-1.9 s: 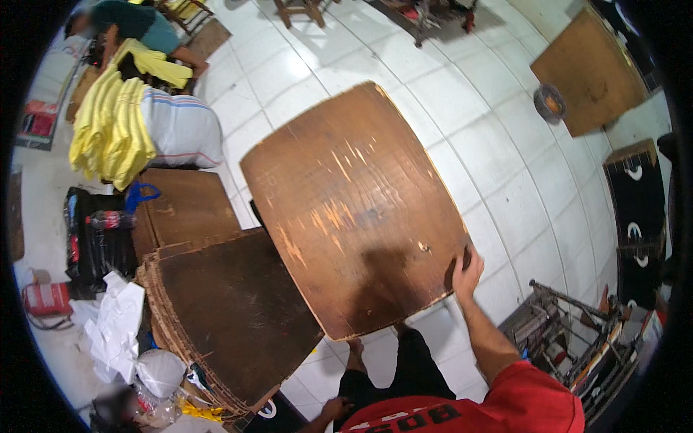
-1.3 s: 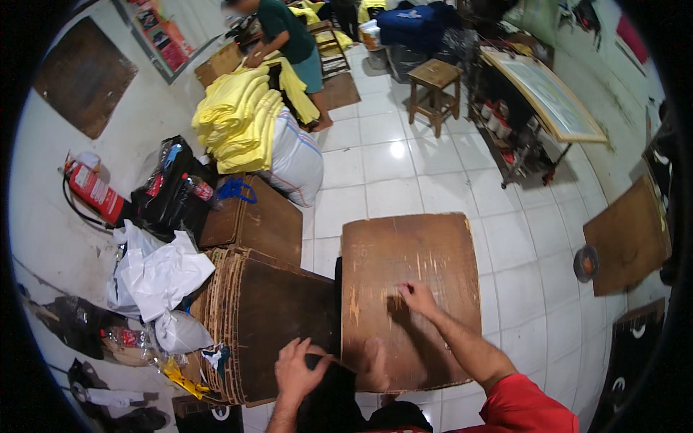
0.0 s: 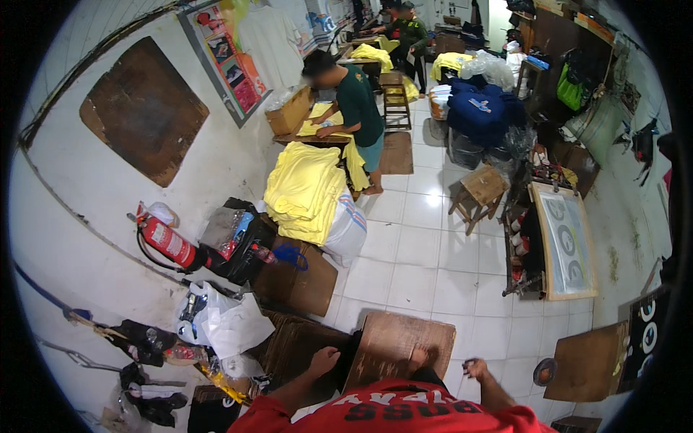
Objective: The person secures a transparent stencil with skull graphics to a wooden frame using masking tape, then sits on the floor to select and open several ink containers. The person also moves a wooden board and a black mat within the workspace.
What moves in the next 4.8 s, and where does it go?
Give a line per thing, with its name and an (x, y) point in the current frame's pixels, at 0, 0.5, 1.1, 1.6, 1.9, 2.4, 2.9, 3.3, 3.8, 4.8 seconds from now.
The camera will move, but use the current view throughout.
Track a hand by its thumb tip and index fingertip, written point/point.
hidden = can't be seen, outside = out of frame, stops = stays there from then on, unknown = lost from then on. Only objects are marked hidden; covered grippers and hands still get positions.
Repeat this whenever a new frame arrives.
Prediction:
left hand: (340, 355)/(336, 351) (342, 354)/(339, 354) (340, 325)/(341, 322) (334, 328)/(338, 325) (328, 291)/(333, 287) (350, 350)/(354, 347) (344, 380)/(344, 374) (314, 388)/(317, 383) (319, 403)/(321, 401) (390, 281)/(392, 279)
right hand: (464, 362)/(462, 361) (443, 303)/(443, 300) (451, 307)/(454, 304) (447, 315)/(450, 312) (433, 334)/(431, 334) (448, 348)/(447, 341) (454, 379)/(449, 380) (420, 369)/(416, 365) (438, 351)/(431, 352) (445, 375)/(446, 367)

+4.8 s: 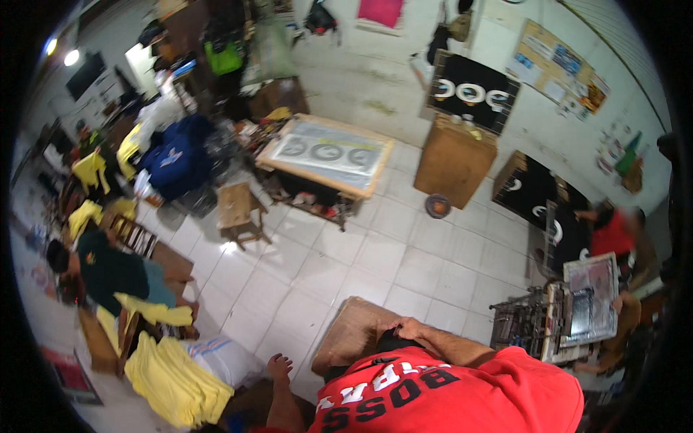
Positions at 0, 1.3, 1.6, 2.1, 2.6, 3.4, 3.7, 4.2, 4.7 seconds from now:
left hand: (283, 357)/(282, 354) (313, 353)/(314, 357) (350, 340)/(352, 339) (376, 341)/(376, 342) (457, 303)/(456, 303) (371, 364)/(371, 364) (369, 352)/(371, 348) (397, 380)/(400, 372) (377, 401)/(375, 394)
right hand: (398, 332)/(390, 328) (407, 397)/(409, 392) (425, 400)/(427, 393) (442, 421)/(442, 419) (479, 383)/(480, 376) (467, 398)/(466, 392) (454, 374)/(452, 368) (492, 328)/(489, 328) (446, 320)/(440, 316)

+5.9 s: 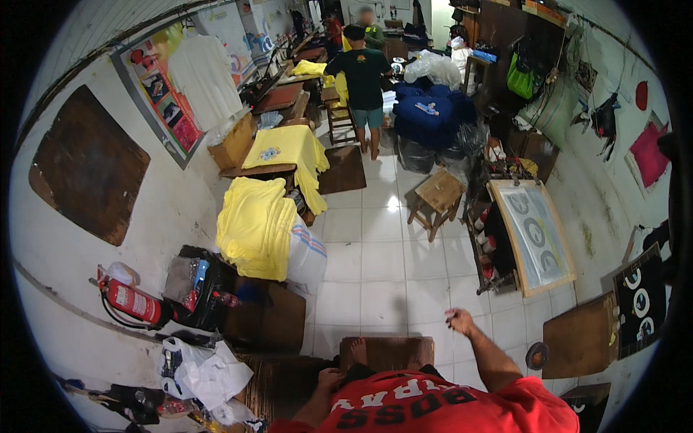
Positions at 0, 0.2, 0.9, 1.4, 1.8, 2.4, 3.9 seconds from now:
left hand: (341, 375)/(341, 368) (322, 358)/(322, 355) (361, 355)/(363, 351) (325, 340)/(324, 335) (311, 342)/(312, 338) (343, 399)/(342, 392) (332, 362)/(331, 362)
right hand: (447, 320)/(445, 314) (449, 358)/(446, 353) (464, 317)/(461, 313) (435, 333)/(434, 328) (420, 346)/(418, 338) (452, 397)/(448, 395) (446, 348)/(445, 343)

